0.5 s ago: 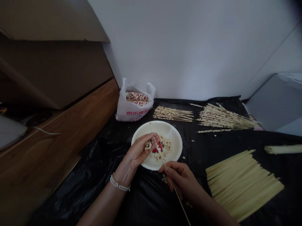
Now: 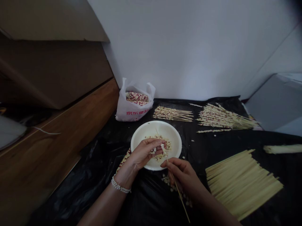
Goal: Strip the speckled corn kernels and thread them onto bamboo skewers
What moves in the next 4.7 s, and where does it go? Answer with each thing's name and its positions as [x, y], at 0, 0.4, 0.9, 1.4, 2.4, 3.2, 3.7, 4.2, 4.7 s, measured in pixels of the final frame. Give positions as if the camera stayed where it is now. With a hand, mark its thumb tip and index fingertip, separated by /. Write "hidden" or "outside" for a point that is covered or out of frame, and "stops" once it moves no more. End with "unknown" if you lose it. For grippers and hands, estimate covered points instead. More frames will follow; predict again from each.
thin bamboo skewer: [171, 172] [177, 171] [173, 173] [173, 178] [172, 179] [171, 179] [171, 179] [171, 180] [171, 174]
handful of speckled corn kernels: [153, 151] [152, 145] [149, 144] [147, 144] [146, 143] [147, 143] [148, 144] [149, 145] [154, 149]
left hand: [163, 142]/[164, 142] [156, 147]/[159, 134] [152, 136]/[154, 132] [150, 135]/[150, 129] [150, 135]/[149, 128] [147, 133]/[149, 129] [151, 135]/[150, 129] [152, 137]/[152, 130] [159, 142]/[160, 138]
right hand: [165, 162]/[161, 168] [170, 159]/[165, 164] [167, 162]/[162, 169] [165, 166]/[160, 173] [164, 167]/[160, 175] [164, 167]/[160, 174] [163, 167]/[160, 176] [162, 168]/[159, 176] [164, 164]/[160, 170]

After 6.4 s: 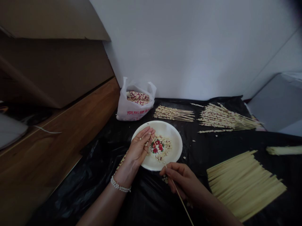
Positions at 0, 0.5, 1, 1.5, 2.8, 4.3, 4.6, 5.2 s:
left hand: [151, 135]/[149, 127] [151, 133]/[151, 128] [150, 134]/[150, 129] [156, 136]/[158, 134] [150, 135]/[151, 132] [150, 134]/[151, 130] [151, 134]/[152, 131] [153, 134]/[155, 132]
right hand: [165, 167]/[161, 176] [164, 167]/[160, 175] [163, 168]/[160, 177] [165, 165]/[161, 173] [167, 164]/[163, 171] [164, 167]/[160, 176] stops

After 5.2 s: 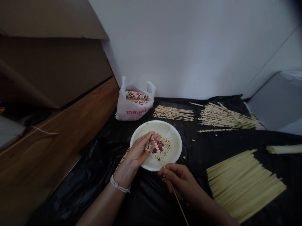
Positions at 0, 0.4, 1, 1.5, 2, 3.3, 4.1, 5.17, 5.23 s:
thin bamboo skewer: [169, 180] [169, 180] [170, 180] [173, 177] [176, 175] [171, 179] stops
left hand: [152, 134]/[154, 132] [152, 135]/[155, 132] [154, 136]/[156, 132] [159, 138]/[162, 138] [154, 141]/[154, 131] [152, 135]/[150, 127] [151, 135]/[150, 129] stops
right hand: [162, 169]/[158, 177] [161, 168]/[158, 177] [162, 169]/[158, 177] [166, 162]/[161, 169] [168, 161]/[163, 168] [163, 168]/[160, 177] [164, 167]/[160, 175] [161, 169]/[158, 176] [161, 168]/[158, 176]

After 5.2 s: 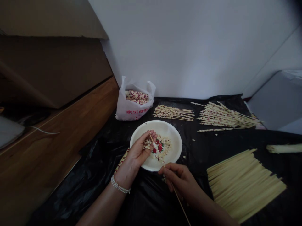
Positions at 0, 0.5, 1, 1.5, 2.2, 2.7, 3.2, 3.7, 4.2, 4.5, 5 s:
left hand: [152, 136]/[151, 130] [154, 135]/[154, 132] [159, 137]/[161, 137] [156, 141]/[156, 133] [151, 135]/[152, 130] [151, 133]/[151, 129] [153, 145]/[151, 129] [153, 146]/[151, 131] [152, 144]/[151, 132] [151, 139]/[151, 130] [152, 146]/[151, 132]
right hand: [161, 168]/[158, 176] [163, 167]/[159, 176] [164, 165]/[160, 172] [166, 162]/[162, 168] [164, 165]/[161, 173] [163, 168]/[160, 177] stops

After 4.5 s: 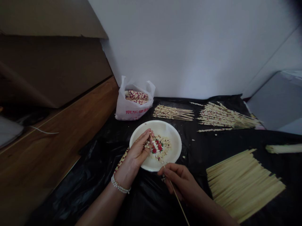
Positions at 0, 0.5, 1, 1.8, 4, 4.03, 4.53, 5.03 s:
thin bamboo skewer: [170, 180] [172, 178] [172, 179] [172, 179] [177, 179] [177, 179] [174, 179] [173, 179]
left hand: [151, 139]/[151, 130] [151, 146]/[150, 132] [152, 141]/[152, 132] [152, 145]/[150, 131] [149, 132]/[151, 132] [149, 132]/[151, 132] [153, 134]/[153, 133] unknown

